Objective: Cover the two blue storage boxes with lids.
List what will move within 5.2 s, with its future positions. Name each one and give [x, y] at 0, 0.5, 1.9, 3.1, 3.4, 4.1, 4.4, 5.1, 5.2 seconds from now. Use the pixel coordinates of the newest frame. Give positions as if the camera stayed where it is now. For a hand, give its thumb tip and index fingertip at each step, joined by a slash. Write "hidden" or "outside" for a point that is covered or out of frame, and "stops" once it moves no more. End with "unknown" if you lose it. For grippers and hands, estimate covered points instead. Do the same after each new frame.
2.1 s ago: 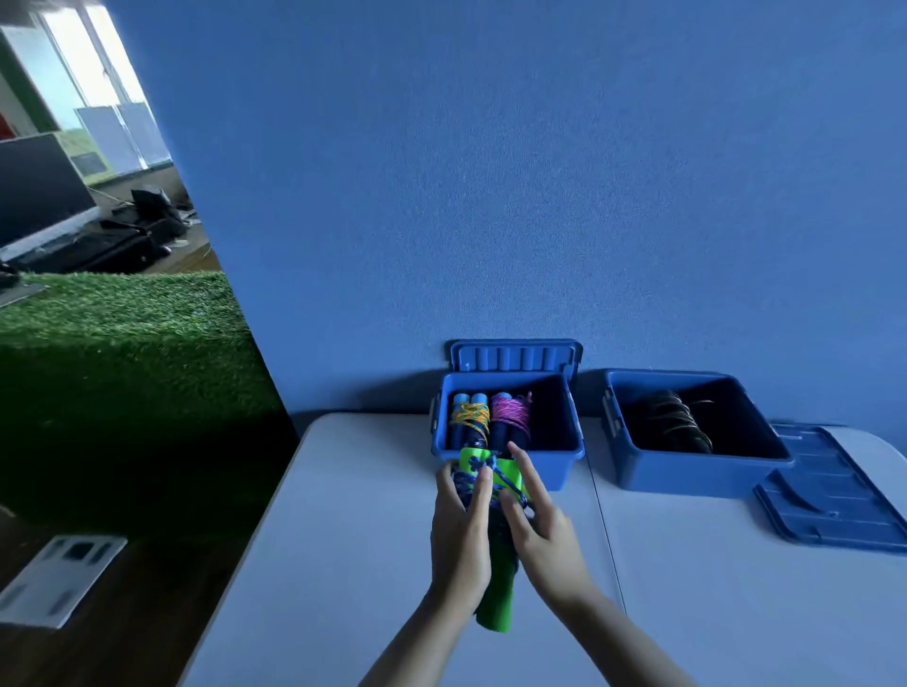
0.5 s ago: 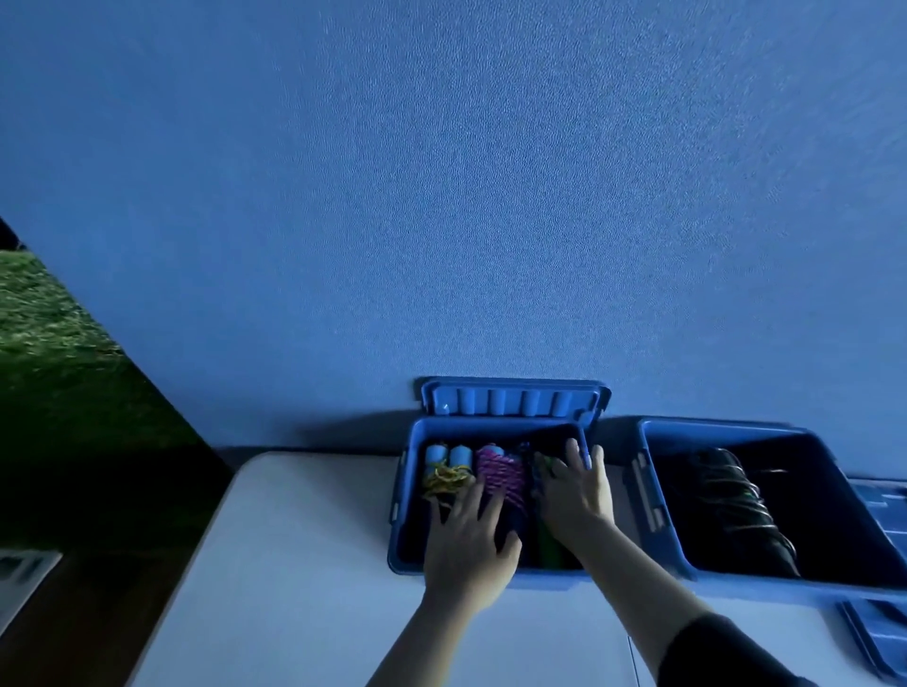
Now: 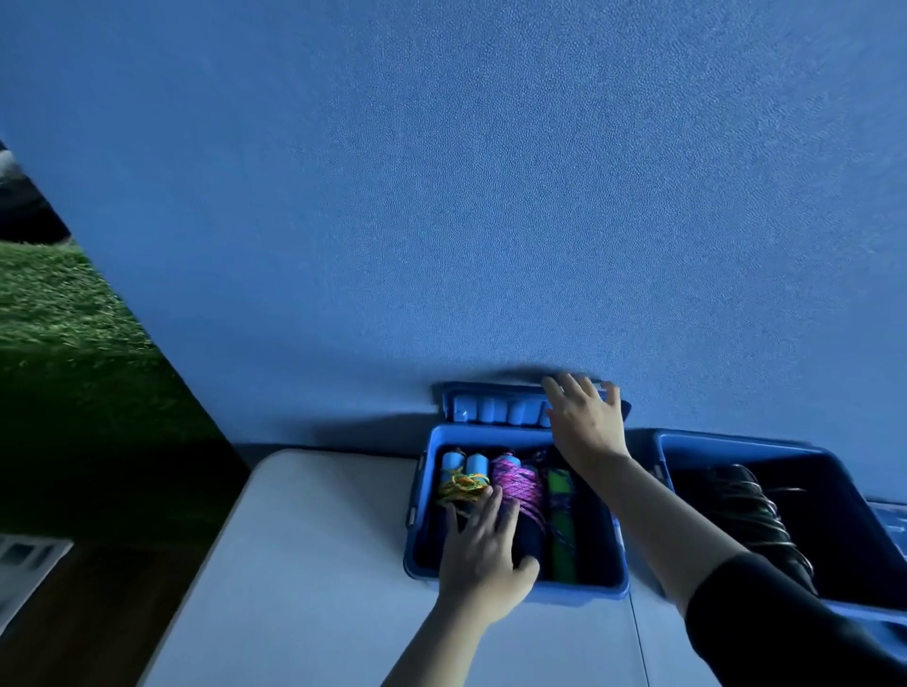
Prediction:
blue box lid with handle: [535, 423] [539, 436] [515, 530] [511, 527] [507, 527] [520, 504] stops
blue box lid with handle: [893, 527] [893, 527] [893, 527] [893, 527] [893, 527] [893, 527] [893, 527] outside outside
blue storage box: [517, 522] [523, 535] [512, 550] [505, 552] [502, 552] [513, 525] stops

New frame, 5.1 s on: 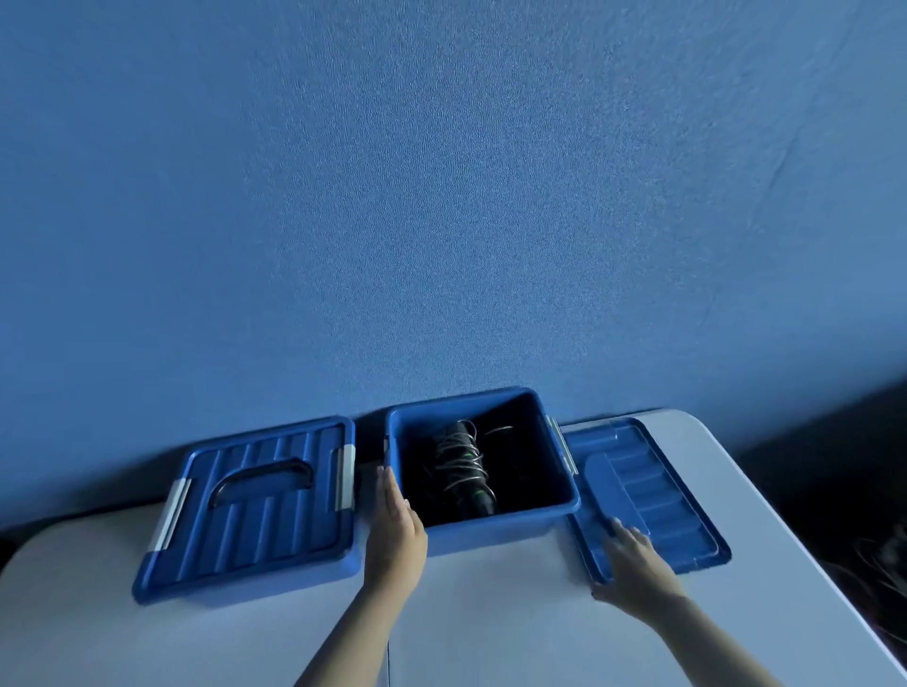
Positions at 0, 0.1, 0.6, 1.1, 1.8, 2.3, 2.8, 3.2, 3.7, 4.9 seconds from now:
blue box lid with handle: [642, 496] [643, 497] [655, 494] [627, 390] [507, 456] [500, 474] [489, 471] [486, 473] stops
blue storage box: [479, 469] [479, 469] [479, 469] [479, 469] [479, 469] [479, 469] [479, 469] [486, 496] stops
left hand: [399, 504]/[378, 467] [397, 507]/[377, 465] [397, 527]/[380, 474] [406, 528]/[388, 495] [410, 507]/[391, 485] [401, 510]/[377, 481] [384, 490]/[368, 480] [373, 497]/[379, 480] [367, 504]/[384, 487] [380, 493]/[382, 477]
right hand: [586, 581]/[597, 524] [586, 584]/[595, 528] [656, 595]/[653, 560] [771, 363]/[750, 337] [520, 399]/[549, 362] [471, 450]/[502, 410] [413, 506]/[440, 430] [407, 526]/[412, 446] [408, 577]/[409, 447] [401, 555]/[390, 500]

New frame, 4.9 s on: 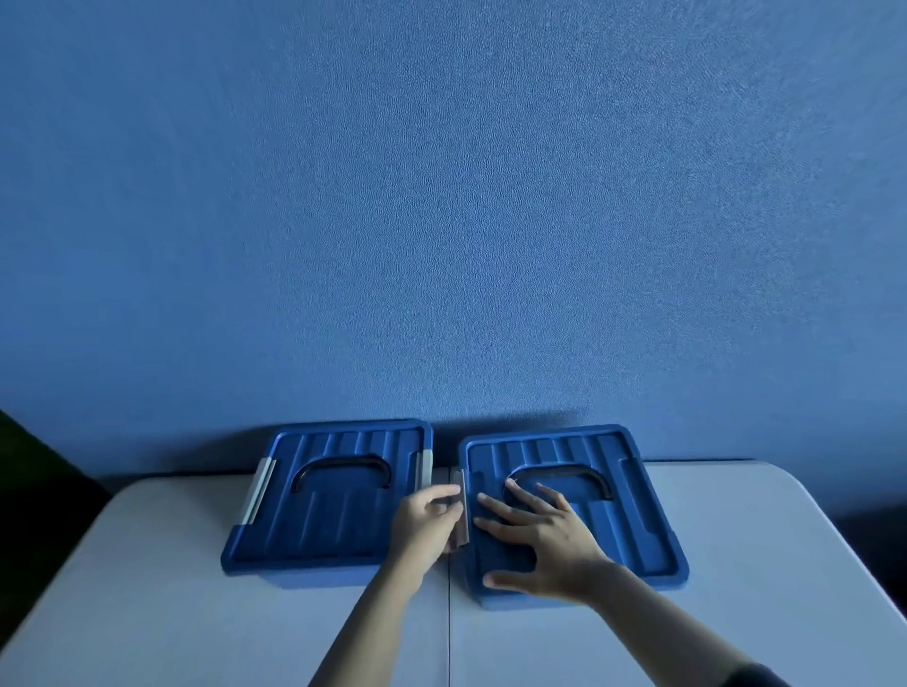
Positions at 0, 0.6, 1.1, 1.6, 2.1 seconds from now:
blue box lid with handle: [567, 507] [567, 507] [563, 510] [555, 509] [533, 494]
blue storage box: [564, 530] [564, 531] [560, 531] [552, 532] [530, 517]
left hand: [461, 507]/[464, 490] [481, 513]/[481, 495] [612, 548]/[608, 494] [610, 549]/[606, 496] [583, 526]/[578, 479]
right hand: [485, 577]/[472, 516] [509, 530]/[499, 479] [610, 495]/[645, 510] [632, 504]/[644, 505] [580, 497]/[610, 475]

